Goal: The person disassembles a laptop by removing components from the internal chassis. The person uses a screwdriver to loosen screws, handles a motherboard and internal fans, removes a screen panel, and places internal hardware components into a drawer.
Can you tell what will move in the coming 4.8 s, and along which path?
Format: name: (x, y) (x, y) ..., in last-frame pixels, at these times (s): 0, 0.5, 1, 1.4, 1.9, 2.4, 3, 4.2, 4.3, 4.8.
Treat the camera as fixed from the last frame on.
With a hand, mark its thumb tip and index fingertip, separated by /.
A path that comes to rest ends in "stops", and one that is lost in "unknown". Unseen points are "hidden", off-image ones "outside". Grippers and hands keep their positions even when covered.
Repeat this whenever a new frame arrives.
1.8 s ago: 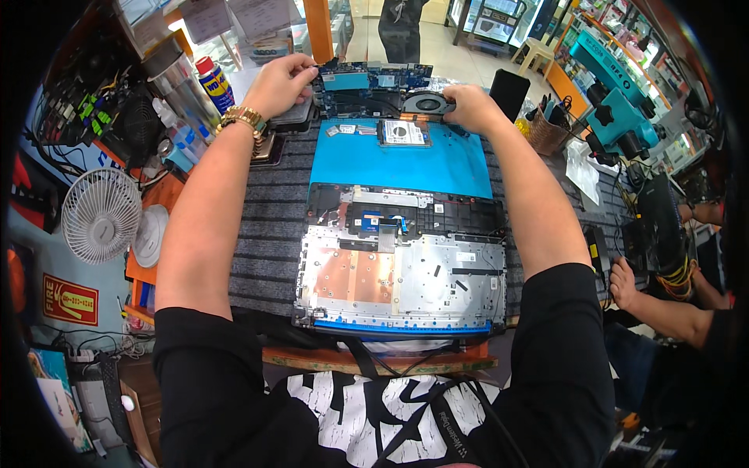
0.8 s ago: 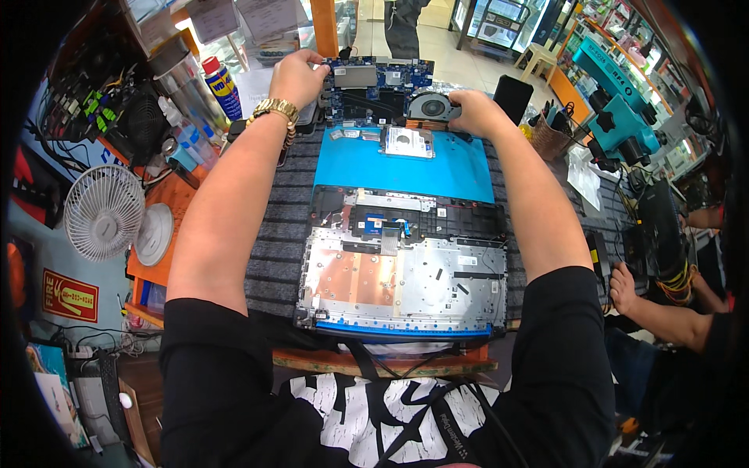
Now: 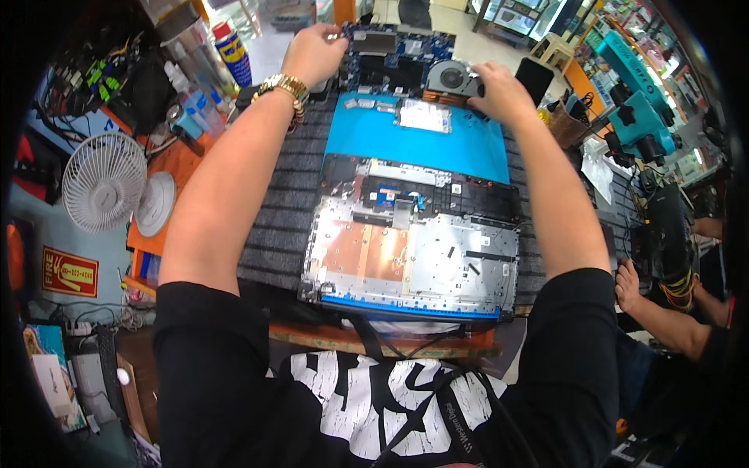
blue motherboard with cooling fans: (404, 63) (413, 76) stops
yellow and black electric screwdriver: hidden (557, 191) (557, 191) (557, 191) (557, 191) (557, 191) (559, 190) (351, 267) (335, 270) (334, 261)
left hand: (345, 41)/(336, 32) (284, 162)/(284, 153) (308, 277)/(314, 262) (324, 272)/(327, 258) (350, 101)/(348, 97) (350, 101)/(340, 96) (292, 176)/(302, 163) (323, 198)/(309, 204) stops
right hand: (477, 98)/(476, 70) (574, 172)/(583, 143) (575, 260)/(580, 248) (561, 256)/(565, 245) (549, 259)/(556, 249) (548, 262)/(555, 252) (567, 202)/(583, 193) (344, 237)/(354, 211) (319, 253)/(328, 230) (318, 243)/(331, 223)

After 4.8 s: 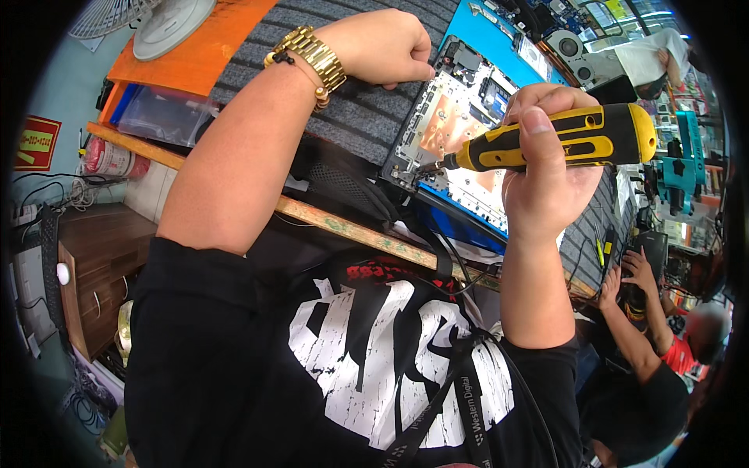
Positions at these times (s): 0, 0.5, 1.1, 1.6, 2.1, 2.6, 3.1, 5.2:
yellow and black electric screwdriver: (550, 140) (548, 166) (549, 147) (551, 149) (549, 149) (594, 141) (544, 150) (541, 172)
left hand: (435, 73)/(406, 74) (433, 75)/(407, 75) (432, 75)/(405, 78) (429, 81)/(405, 81) (429, 83)/(406, 83) (427, 143)/(432, 140) (435, 104)/(418, 106) (431, 101)/(429, 101)
right hand: (520, 109)/(547, 98) (468, 140)/(517, 115) (469, 129)/(523, 105) (483, 132)/(525, 106) (479, 132)/(521, 107) (621, 116)/(614, 112) (530, 122)/(546, 107) (444, 156)/(502, 122)

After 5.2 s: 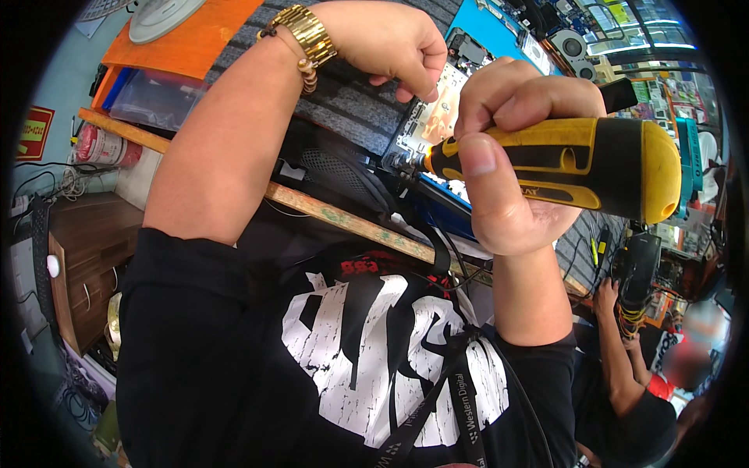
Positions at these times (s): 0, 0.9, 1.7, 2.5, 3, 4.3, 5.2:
yellow and black electric screwdriver: (552, 164) (632, 171) (628, 293) (619, 299) (622, 306) stops
left hand: (432, 90)/(430, 90) (490, 143)/(483, 150) (538, 280)/(539, 275) (504, 310)/(510, 299) (507, 310)/(512, 300) (506, 308)/(510, 301) (529, 292)/(535, 286)
right hand: (453, 142)/(516, 108) (662, 162)/(656, 151) (626, 276)/(636, 277) (614, 280)/(626, 282) (609, 288)/(625, 289) (607, 284)/(628, 286) (610, 282)/(629, 286)

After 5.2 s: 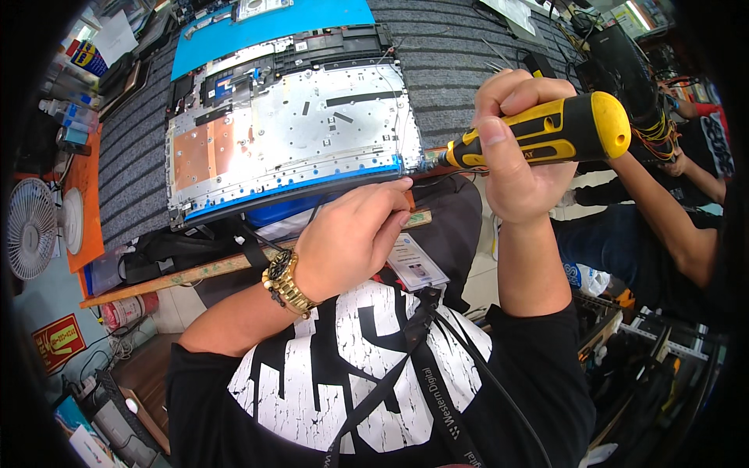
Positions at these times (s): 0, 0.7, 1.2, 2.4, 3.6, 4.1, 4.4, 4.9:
yellow and black electric screwdriver: (536, 135) (545, 128) (541, 112) (535, 109) (513, 109) stops
left hand: (404, 215)/(403, 204) (392, 193)/(396, 185) (398, 205)/(398, 197) stops
right hand: (473, 122)/(517, 99) (551, 111)/(552, 92) (523, 89)/(540, 77) (509, 88)/(533, 73) (450, 110)/(487, 78) (455, 108)/(492, 79) stops

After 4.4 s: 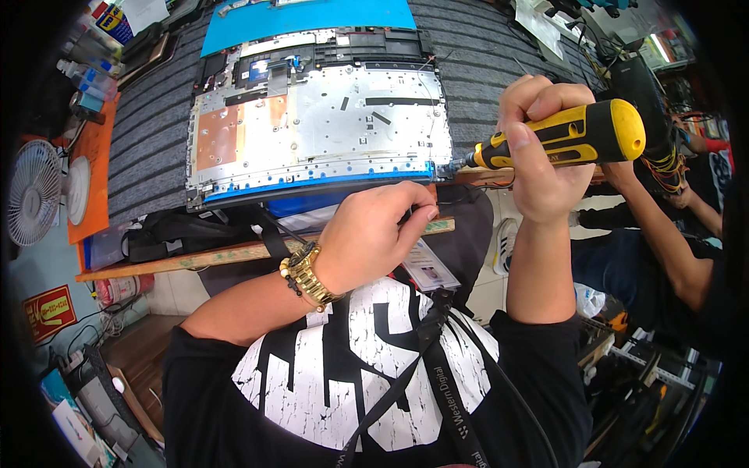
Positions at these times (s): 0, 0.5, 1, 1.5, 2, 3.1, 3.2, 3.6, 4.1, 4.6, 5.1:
yellow and black electric screwdriver: (558, 137) (557, 136) (592, 140) (585, 133) (521, 70) (481, 53) stops
thin antenna wire: (433, 103) (433, 103) (433, 103) hidden hidden (434, 96) (434, 93) (433, 69) (500, 106) (454, 123) (444, 108)
left hand: (429, 212)/(425, 203) (427, 210)/(425, 203) (417, 185)/(417, 179) (422, 162)/(428, 164) (204, 30)/(198, 35) (190, 23)/(186, 31) (185, 21)/(180, 28) (162, 33)/(167, 40) (162, 52)/(167, 55) (170, 51)/(173, 58) (174, 53)/(177, 60)
right hand: (503, 126)/(541, 105) (504, 126)/(540, 104) (611, 124)/(605, 105) (613, 115)/(604, 104) (515, 34)/(514, 49) (423, 135)/(450, 145) (420, 127)/(446, 134) (431, 102)/(442, 104) (464, 137)/(468, 133) (438, 140)/(455, 141) (442, 121)/(449, 123)

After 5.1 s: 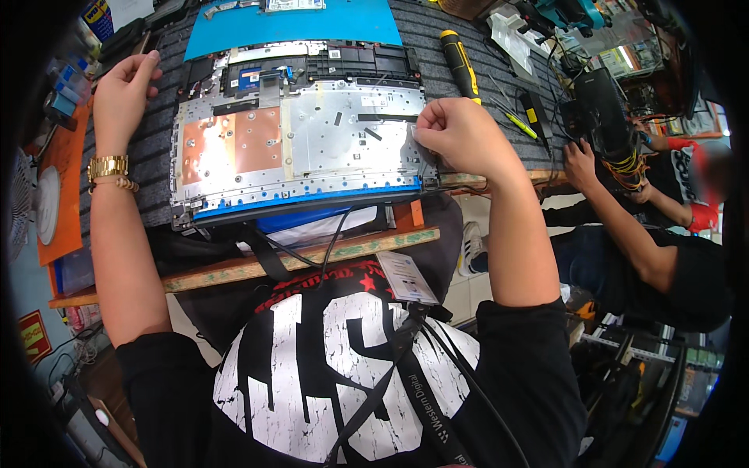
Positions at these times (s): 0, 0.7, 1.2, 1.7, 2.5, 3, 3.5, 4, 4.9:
thin antenna wire: (426, 124) (488, 171) (443, 155) (496, 188) hidden hidden hidden hidden hidden
left hand: (158, 55)/(158, 63) (157, 56)/(158, 65) (154, 56)/(155, 65) (159, 54)/(160, 62) (174, 217)/(177, 203) (193, 226)/(195, 205) (193, 224)/(195, 202) (189, 129)/(182, 114) (176, 129)/(183, 119)
right hand: (423, 137)/(429, 137) (431, 166)/(432, 163) (434, 174)/(436, 171) (455, 192)/(452, 188) (449, 132)/(444, 116) (452, 135)/(447, 117) (452, 131)/(446, 116) (440, 111)/(438, 106) (431, 115)/(428, 101)

